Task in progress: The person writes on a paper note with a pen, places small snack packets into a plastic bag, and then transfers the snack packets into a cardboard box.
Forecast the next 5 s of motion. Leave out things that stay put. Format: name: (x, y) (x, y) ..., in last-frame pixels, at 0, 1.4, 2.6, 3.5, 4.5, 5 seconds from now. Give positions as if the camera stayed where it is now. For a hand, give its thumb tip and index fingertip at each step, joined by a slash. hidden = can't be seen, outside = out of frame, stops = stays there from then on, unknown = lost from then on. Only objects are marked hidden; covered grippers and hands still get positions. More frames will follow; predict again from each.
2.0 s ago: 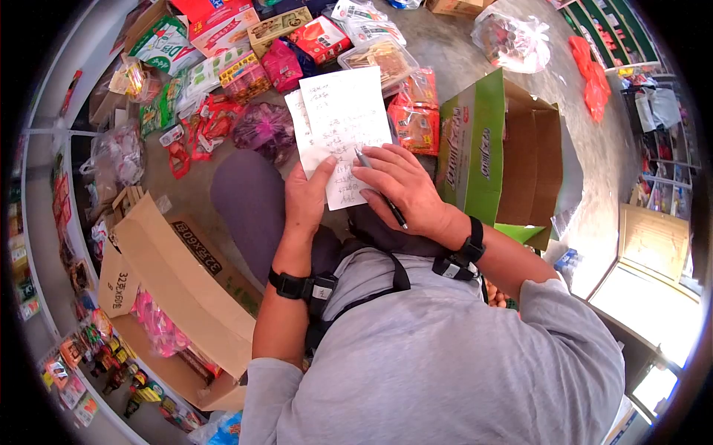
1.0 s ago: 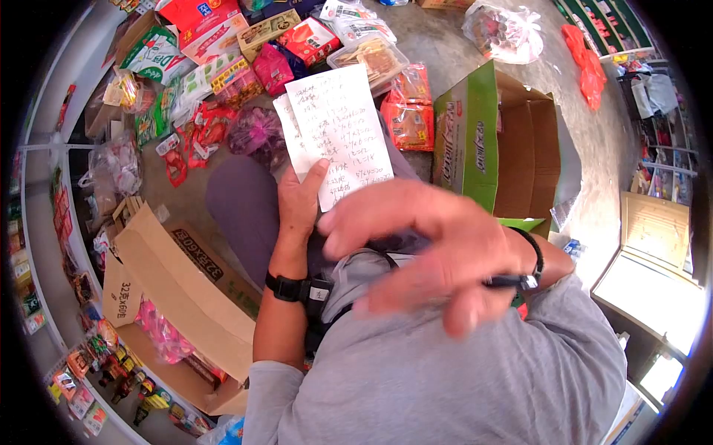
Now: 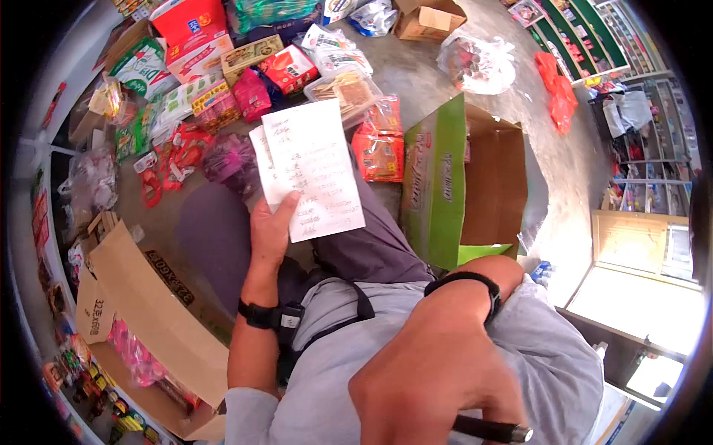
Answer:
black pen: (474, 426) (455, 437) (442, 166) (365, 151) (366, 162) (366, 162)
right hand: outside outside (479, 135)/(397, 145) (335, 158)/(339, 139) (336, 164)/(343, 140) (337, 164)/(343, 141)

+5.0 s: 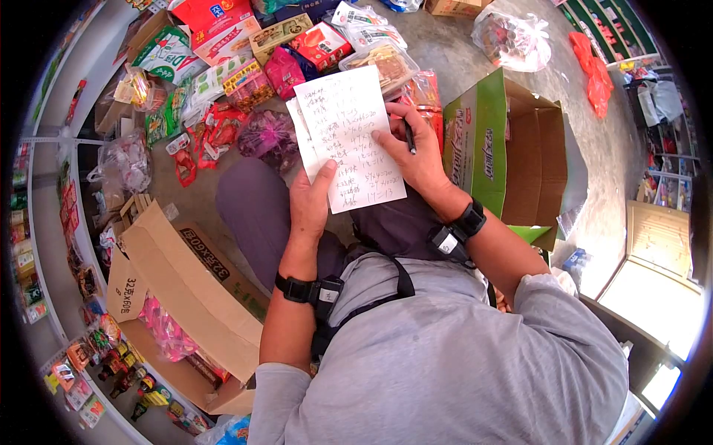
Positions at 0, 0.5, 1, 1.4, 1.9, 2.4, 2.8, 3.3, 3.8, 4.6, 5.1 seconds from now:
handwritten paper notes: (346, 138) (346, 138) (347, 138) (347, 138) (347, 138) (347, 138) (348, 137) (348, 138) (358, 128) (358, 121) (347, 132)
right hand: (377, 135)/(383, 111) (377, 135)/(382, 112) (377, 134)/(382, 111) (376, 134)/(382, 110) (378, 134)/(383, 110) (377, 133)/(383, 110) (378, 134)/(383, 110) (378, 134)/(384, 110) (387, 124)/(393, 104) (388, 130)/(394, 110) (382, 144)/(388, 120)

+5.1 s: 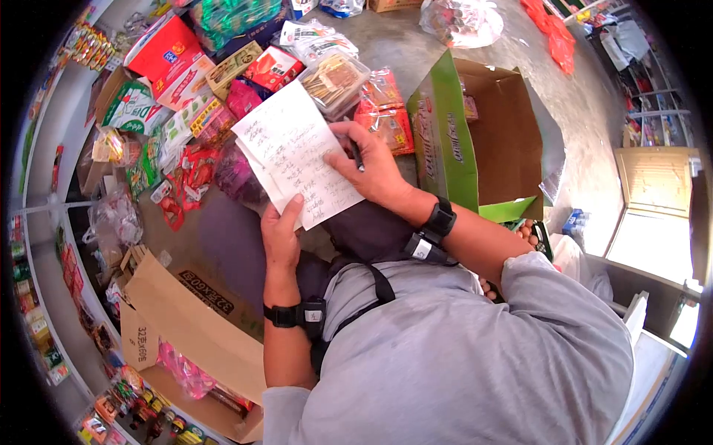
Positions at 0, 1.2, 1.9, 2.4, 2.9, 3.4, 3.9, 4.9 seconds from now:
handwritten paper notes: (296, 155) (293, 151) (294, 152) (295, 153) (290, 156) (198, 210) (156, 279) (194, 188)
black pen: (354, 149) (356, 150) (355, 149) (351, 155) (346, 171) (329, 161) (291, 165) (324, 170)
left hand: (296, 197)/(297, 185) (293, 190)/(296, 181) (294, 191)/(297, 181) (292, 191)/(293, 182) (293, 192)/(293, 182) (222, 243)/(217, 233) (180, 299)/(181, 298) (206, 223)/(211, 220)
right hand: (329, 158)/(330, 134) (328, 155)/(329, 133) (329, 155)/(328, 133) (326, 157)/(328, 132) (322, 168)/(321, 140) (309, 170)/(307, 149) (278, 175)/(273, 161) (302, 168)/(297, 157)

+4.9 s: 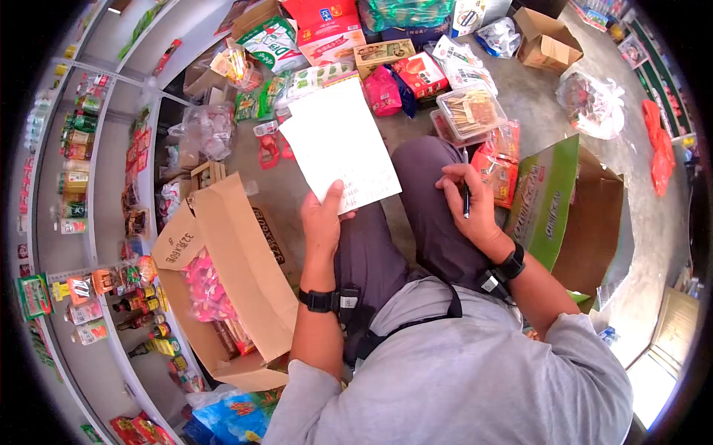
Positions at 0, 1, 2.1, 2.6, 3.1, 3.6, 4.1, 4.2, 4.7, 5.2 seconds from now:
handwritten paper notes: (340, 145) (315, 184) (350, 152) (377, 138) (364, 151) (370, 160) (430, 146) (453, 145) (531, 150) (521, 131)
black pen: (466, 194) (380, 211) (411, 170) (434, 156) (416, 162) (421, 162) (486, 168) (504, 164) (570, 184) (564, 159)
plastic bag of pink chip packets: (207, 289) (207, 289) (207, 289) (207, 289) (201, 286) (159, 320) (129, 242) (172, 160) (440, 37) (454, 25)
left hand: (337, 181)/(339, 181) (313, 225)/(314, 208) (334, 195)/(340, 191) (188, 304)/(191, 300) (205, 296)/(219, 289) (120, 343)/(125, 343) (60, 302)/(62, 286) (75, 229)/(83, 220) outside outside
right hand: (449, 182)/(449, 171) (352, 213)/(350, 202) (388, 168)/(390, 164) (413, 147)/(417, 146) (406, 153)/(400, 146) (409, 155)/(402, 140) (476, 152)/(475, 136) (493, 154)/(493, 140) (561, 172)/(565, 159) (555, 150)/(556, 135)

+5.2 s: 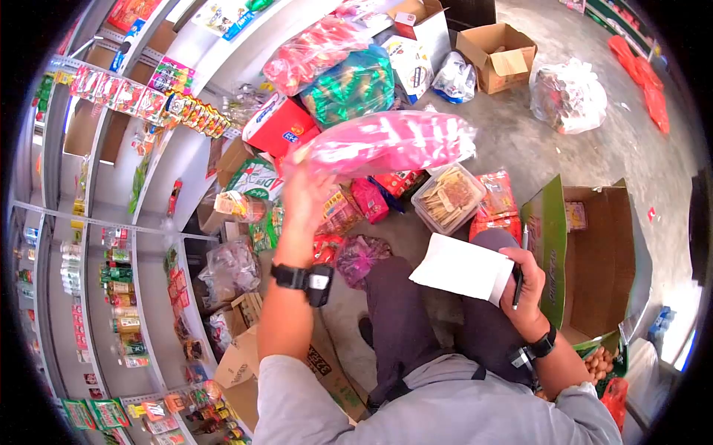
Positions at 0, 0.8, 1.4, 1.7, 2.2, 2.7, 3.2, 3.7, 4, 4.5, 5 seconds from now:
handwritten paper notes: (465, 267) (447, 295) (453, 296) (464, 294) (490, 289) (505, 263) (420, 315) (360, 354) (394, 365) (407, 352) (403, 360)
black pen: (519, 275) (504, 298) (507, 297) (516, 294) (533, 294) (547, 273) (474, 313) (390, 341) (421, 351) (433, 340) (441, 339)
plastic bag of pink chip packets: (381, 145) (300, 276) (303, 258) (315, 243) (350, 181) (496, 111) (511, 130) stops
left hand: (301, 163)/(307, 156) (238, 294)/(245, 291) (250, 278)/(257, 276) (247, 268)/(256, 260) (302, 180)/(307, 168) (466, 173)/(467, 175) (262, 359)/(265, 359) (300, 425)/(293, 421) (301, 411)/(294, 407) (295, 390)/(289, 389) (362, 384)/(340, 360)
right hand: (509, 267)/(506, 253) (497, 289)/(490, 281) (498, 288)/(495, 279) (505, 286)/(504, 276) (517, 289)/(528, 274) (534, 269)/(542, 255) (466, 301)/(456, 290) (384, 343)/(378, 338) (417, 354)/(412, 349) (428, 342)/(425, 336) (428, 337)/(427, 331)

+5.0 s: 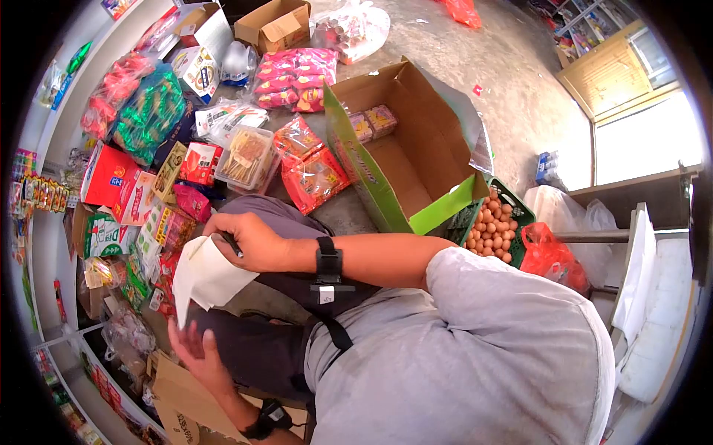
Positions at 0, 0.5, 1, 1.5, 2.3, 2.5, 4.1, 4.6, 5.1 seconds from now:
handwritten paper notes: (207, 278) (170, 275) (168, 290) (166, 296) (161, 289) (161, 289) hidden (177, 362) (234, 398)
black pen: (231, 241) (197, 246) (180, 255) (178, 264) (176, 260) (177, 259) hidden hidden (46, 230)
plastic bag of pink chip packets: (294, 80) (294, 80) (294, 80) (294, 80) (294, 80) (294, 80) hidden (256, 74) (133, 240)
left hand: (203, 332)/(177, 319) (166, 298)/(166, 281) (173, 308)/(170, 296) (158, 306)/(163, 296) (160, 298)/(165, 286) (160, 298)/(165, 284) unknown
right hand: (215, 244)/(211, 238) (183, 253)/(180, 247) (172, 262)/(167, 256) (174, 275)/(168, 270) stops

